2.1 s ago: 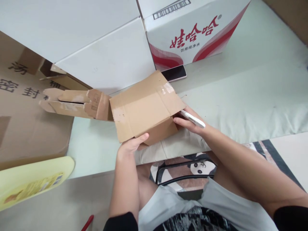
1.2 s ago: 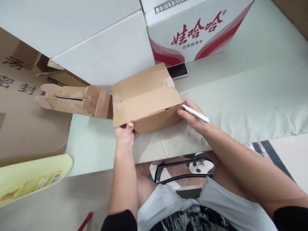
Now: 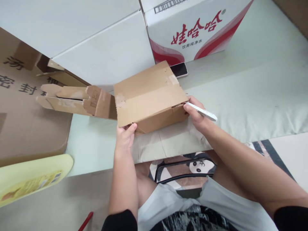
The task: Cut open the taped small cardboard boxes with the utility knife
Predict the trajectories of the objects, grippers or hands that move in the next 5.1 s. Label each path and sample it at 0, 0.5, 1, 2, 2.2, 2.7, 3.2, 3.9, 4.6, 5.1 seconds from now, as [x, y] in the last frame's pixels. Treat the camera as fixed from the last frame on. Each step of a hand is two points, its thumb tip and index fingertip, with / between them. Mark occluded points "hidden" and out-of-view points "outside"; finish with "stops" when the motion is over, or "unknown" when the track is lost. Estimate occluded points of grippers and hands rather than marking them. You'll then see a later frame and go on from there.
left hand: [137, 123]/[130, 109] [138, 122]/[134, 110] [139, 123]/[135, 110] [142, 122]/[140, 115] stops

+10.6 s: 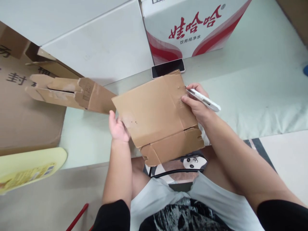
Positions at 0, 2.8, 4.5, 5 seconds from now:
flattened brown cardboard box: [157, 116] [229, 19] stops
small brown cardboard box with tabbed flaps: [72, 93] [72, 93] [127, 116] [133, 122]
white utility knife: [204, 99] outside [161, 159] [168, 162]
left hand: [114, 107]/[130, 107] [139, 112]/[139, 112] unknown
right hand: [179, 99]/[187, 91] [294, 9]/[287, 13] [149, 143]/[157, 144] [153, 143]/[149, 149]

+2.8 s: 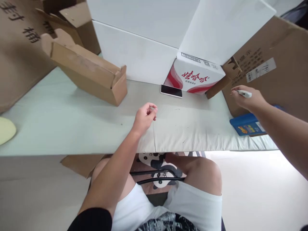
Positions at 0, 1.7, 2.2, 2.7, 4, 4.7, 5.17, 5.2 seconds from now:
small brown cardboard box with tabbed flaps: [87, 71] [144, 109] [140, 118] [147, 112] [153, 111] [161, 113] [166, 119] [167, 119]
white utility knife: [244, 94] [185, 138] [191, 139] [193, 142] [194, 131] [211, 132] [214, 134] [210, 134]
right hand: [233, 93]/[230, 93] [178, 127]/[180, 130] [175, 130]/[177, 131] [180, 131]/[185, 134] [185, 120]/[191, 122] [199, 113]/[204, 119] [208, 118]/[206, 125] [206, 119]/[204, 126]

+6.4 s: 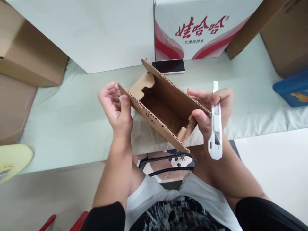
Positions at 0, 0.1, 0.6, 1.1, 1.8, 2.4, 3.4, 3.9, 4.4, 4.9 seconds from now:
small brown cardboard box with tabbed flaps: [163, 108] [162, 107] [159, 112] stops
white utility knife: [216, 122] [214, 121] [206, 134] [202, 133] [208, 132] [209, 120] [207, 121] stops
left hand: [127, 98]/[113, 85] [127, 97]/[111, 85] [129, 97]/[130, 90] [143, 105]/[148, 93] [141, 103]/[146, 94] stops
right hand: [188, 116]/[208, 107] [185, 110]/[204, 105] [178, 143]/[190, 121] [174, 127]/[188, 121] [177, 122]/[188, 117] [179, 107]/[191, 107] [178, 108]/[187, 107] stops

